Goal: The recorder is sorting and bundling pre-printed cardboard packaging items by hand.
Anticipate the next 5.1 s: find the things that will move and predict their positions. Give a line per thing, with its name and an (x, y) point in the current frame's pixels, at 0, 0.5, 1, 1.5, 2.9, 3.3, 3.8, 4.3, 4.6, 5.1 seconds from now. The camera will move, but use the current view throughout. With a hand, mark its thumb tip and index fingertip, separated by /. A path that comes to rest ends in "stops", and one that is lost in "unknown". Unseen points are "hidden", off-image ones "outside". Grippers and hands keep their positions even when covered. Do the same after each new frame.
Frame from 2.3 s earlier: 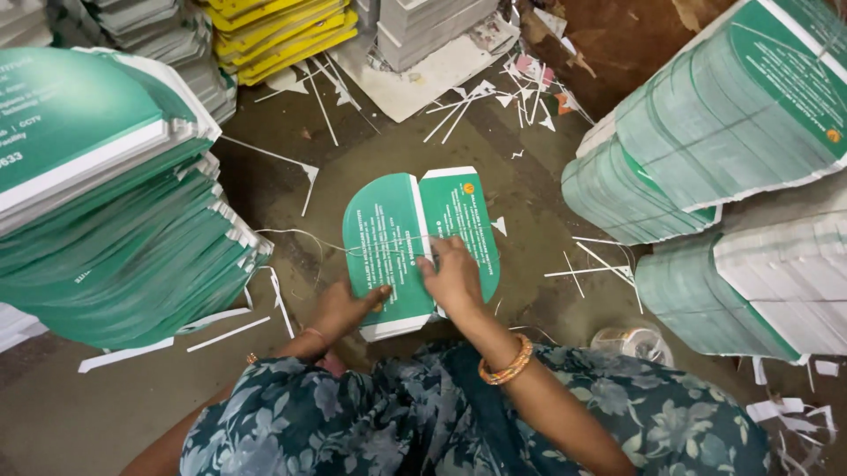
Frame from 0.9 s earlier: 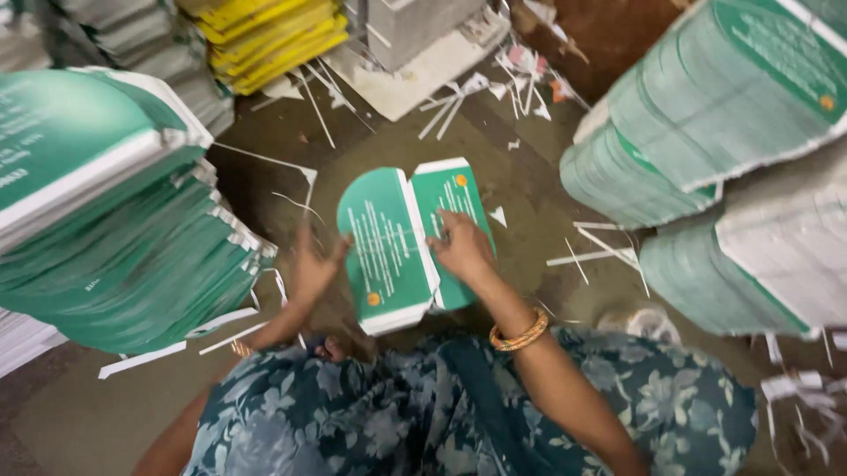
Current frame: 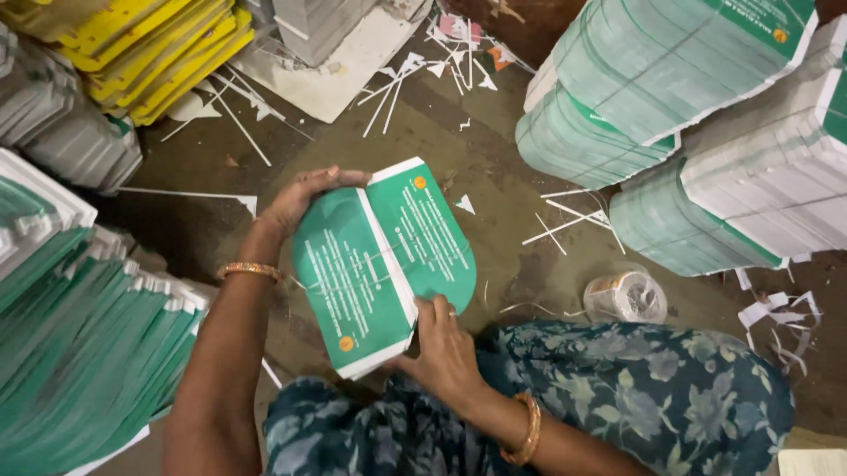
string-tied bundle of green printed cardboard blanks: (381, 264) (379, 264) (378, 264) (377, 265) (380, 266) (379, 268) (376, 266) (376, 270) (388, 276) (385, 284)
left hand: (336, 169)/(360, 178) (343, 181)/(356, 183) (348, 190)/(354, 175) (352, 194)/(343, 188) (370, 227)/(355, 197) (362, 230)/(355, 197) (346, 215)/(344, 202) (340, 212)/(332, 191) (265, 245)/(254, 230) (314, 309)/(305, 297)
right hand: (390, 363)/(417, 301) (390, 361)/(414, 293) (389, 360)/(407, 295) (389, 362)/(407, 295) (417, 323)/(420, 286) (413, 332)/(413, 292) (381, 361)/(407, 294) (381, 360)/(397, 299) (417, 280)/(420, 258) (402, 294)/(396, 277)

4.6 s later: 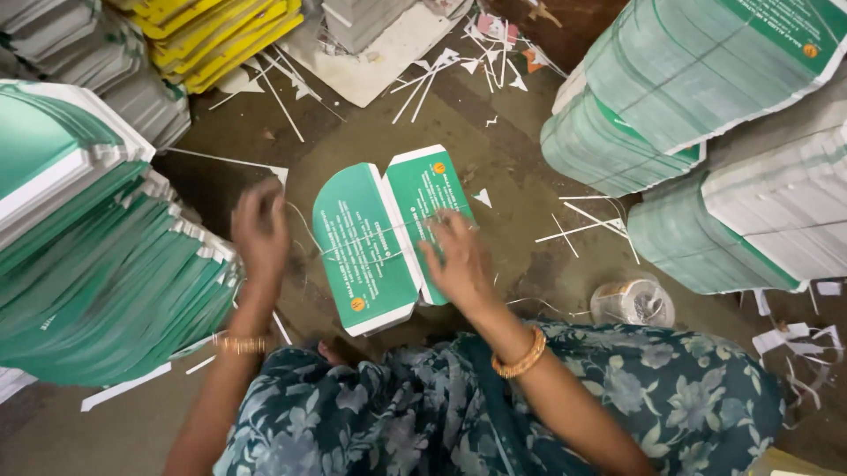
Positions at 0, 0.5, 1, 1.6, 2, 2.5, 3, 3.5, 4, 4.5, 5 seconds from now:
string-tied bundle of green printed cardboard blanks: (396, 239) (392, 245) (389, 245) (389, 233) (386, 226) (388, 233) (397, 241) (393, 233) (395, 228) (388, 220) (387, 219)
left hand: (287, 204)/(278, 189) (326, 273)/(319, 261) (326, 279)/(329, 280) (327, 269)/(326, 273) (320, 265)/(316, 270) (295, 265)/(294, 260) (429, 327)/(435, 293) (427, 273)/(439, 251) (428, 263)/(431, 241) (377, 226)/(378, 197) (415, 316)/(421, 274)
right hand: (423, 245)/(427, 225) (408, 256)/(404, 239) (349, 324)/(336, 285) (306, 332)/(327, 321) (309, 320)/(330, 312) (327, 282)/(324, 263) (342, 235)/(356, 250) (311, 196)/(317, 227) (289, 210)/(297, 229) (271, 211)/(280, 233) (270, 202)/(277, 222)

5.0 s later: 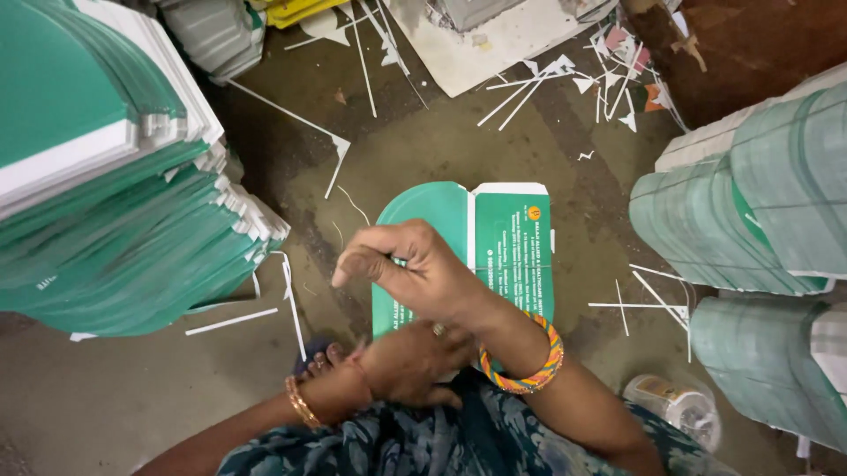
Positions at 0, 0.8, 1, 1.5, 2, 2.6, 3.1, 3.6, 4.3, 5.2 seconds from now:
string-tied bundle of green printed cardboard blanks: (463, 275) (453, 273) (453, 274) (458, 284) (464, 270) (462, 286) (472, 297) (472, 288) (468, 284) (459, 282)
left hand: (458, 391)/(478, 340) (459, 370)/(468, 321) (464, 373)/(465, 310) (465, 370)/(477, 301) (470, 370)/(481, 299) (471, 372)/(484, 300) (474, 374)/(483, 305) (411, 279)/(408, 274) (415, 276)/(408, 276) (437, 268)/(435, 264)
right hand: (345, 264)/(344, 281) (354, 269)/(356, 288) (371, 267)/(377, 289) (456, 249)/(445, 260) (463, 269)/(456, 284) (525, 196)/(511, 221) (564, 236)/(547, 256) (590, 236)/(570, 237) (531, 228)/(534, 209) (510, 232)/(519, 204)

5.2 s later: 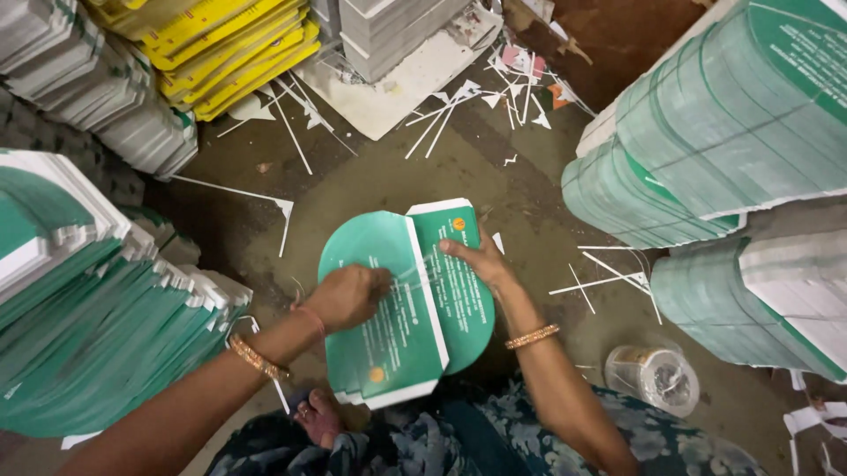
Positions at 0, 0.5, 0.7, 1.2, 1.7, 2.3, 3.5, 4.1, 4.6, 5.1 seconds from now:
string-tied bundle of green printed cardboard blanks: (408, 301) (401, 313) (398, 303) (396, 314) (399, 311) (403, 306) (403, 323) (407, 317) (401, 311) (393, 315)
left hand: (382, 293)/(381, 291) (313, 297)/(296, 269) (316, 311)/(303, 295) (343, 349)/(329, 315) (343, 219)/(314, 178) (395, 222)/(384, 217) (304, 246)/(284, 174) (320, 255)/(301, 239) (330, 231)/(319, 233) (326, 248)/(294, 225)
right hand: (441, 246)/(451, 221) (461, 266)/(476, 262) (434, 312)/(451, 298) (386, 327)/(402, 306) (393, 405)/(421, 352) (389, 408)/(417, 348) (392, 414)/(412, 362) (374, 415)/(417, 363) (374, 411)/(415, 361) (383, 406)/(416, 353)

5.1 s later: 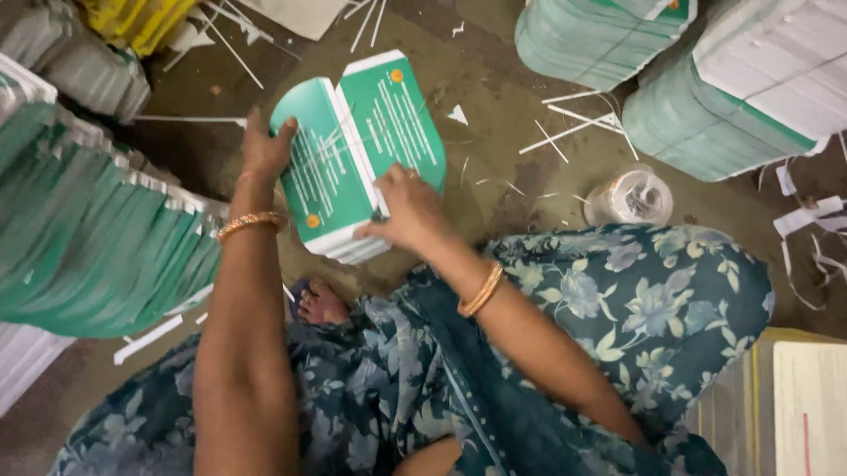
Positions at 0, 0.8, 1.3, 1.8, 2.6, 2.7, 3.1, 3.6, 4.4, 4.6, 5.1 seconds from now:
string-tied bundle of green printed cardboard blanks: (359, 156) (367, 139) (367, 139) (359, 169) (360, 168) (366, 171) (364, 184) (369, 172) (356, 175) stops
left hand: (290, 116)/(257, 103) (270, 72)/(222, 40) (250, 100)/(230, 103) (291, 89)/(281, 123) (268, 101)/(288, 127) (252, 106)/(283, 128) (235, 143)/(271, 163) (264, 194)/(299, 200) (286, 198)/(315, 212) (269, 197)/(273, 201) (323, 200)/(292, 191)
right hand: (365, 233)/(385, 183) (384, 348)/(383, 326) (367, 333)/(348, 326) (353, 292)/(348, 288) (368, 278)/(373, 280) (382, 279)/(394, 276) (395, 255)/(412, 254) (404, 198)/(400, 202) (393, 196)/(392, 204) (397, 165)/(389, 159) (377, 161)/(373, 136)

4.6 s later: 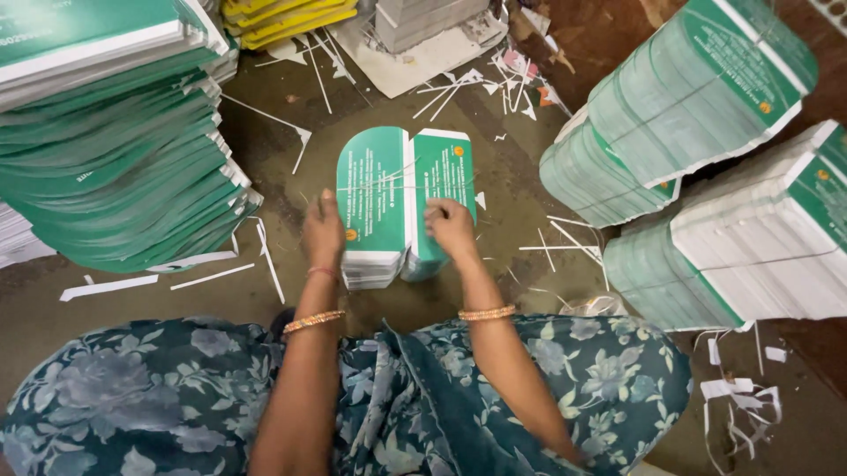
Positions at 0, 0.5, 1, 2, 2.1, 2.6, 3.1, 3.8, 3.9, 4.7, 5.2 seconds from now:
string-tied bundle of green printed cardboard blanks: (405, 201) (404, 204) (412, 207) (404, 203) (404, 204) (406, 209) (395, 200) (398, 191) (393, 187) (405, 210) (403, 213)
left hand: (329, 191)/(318, 198) (365, 212)/(339, 197) (342, 207)/(344, 199) (336, 206)/(341, 223) (332, 207)/(338, 224) (330, 205)/(332, 210) (341, 206)/(350, 211) (338, 191)/(341, 206) (338, 185)/(342, 202) (378, 233)/(329, 221) (421, 233)/(349, 198)
right hand: (432, 210)/(426, 203) (421, 200)/(423, 181) (422, 203)/(421, 189) (415, 203)/(411, 190) (415, 205)/(410, 192) (355, 219)/(358, 205) (313, 248)/(328, 243) (319, 238)/(334, 238) (316, 236)/(329, 233) (400, 202)/(400, 194) (422, 184)/(423, 182)

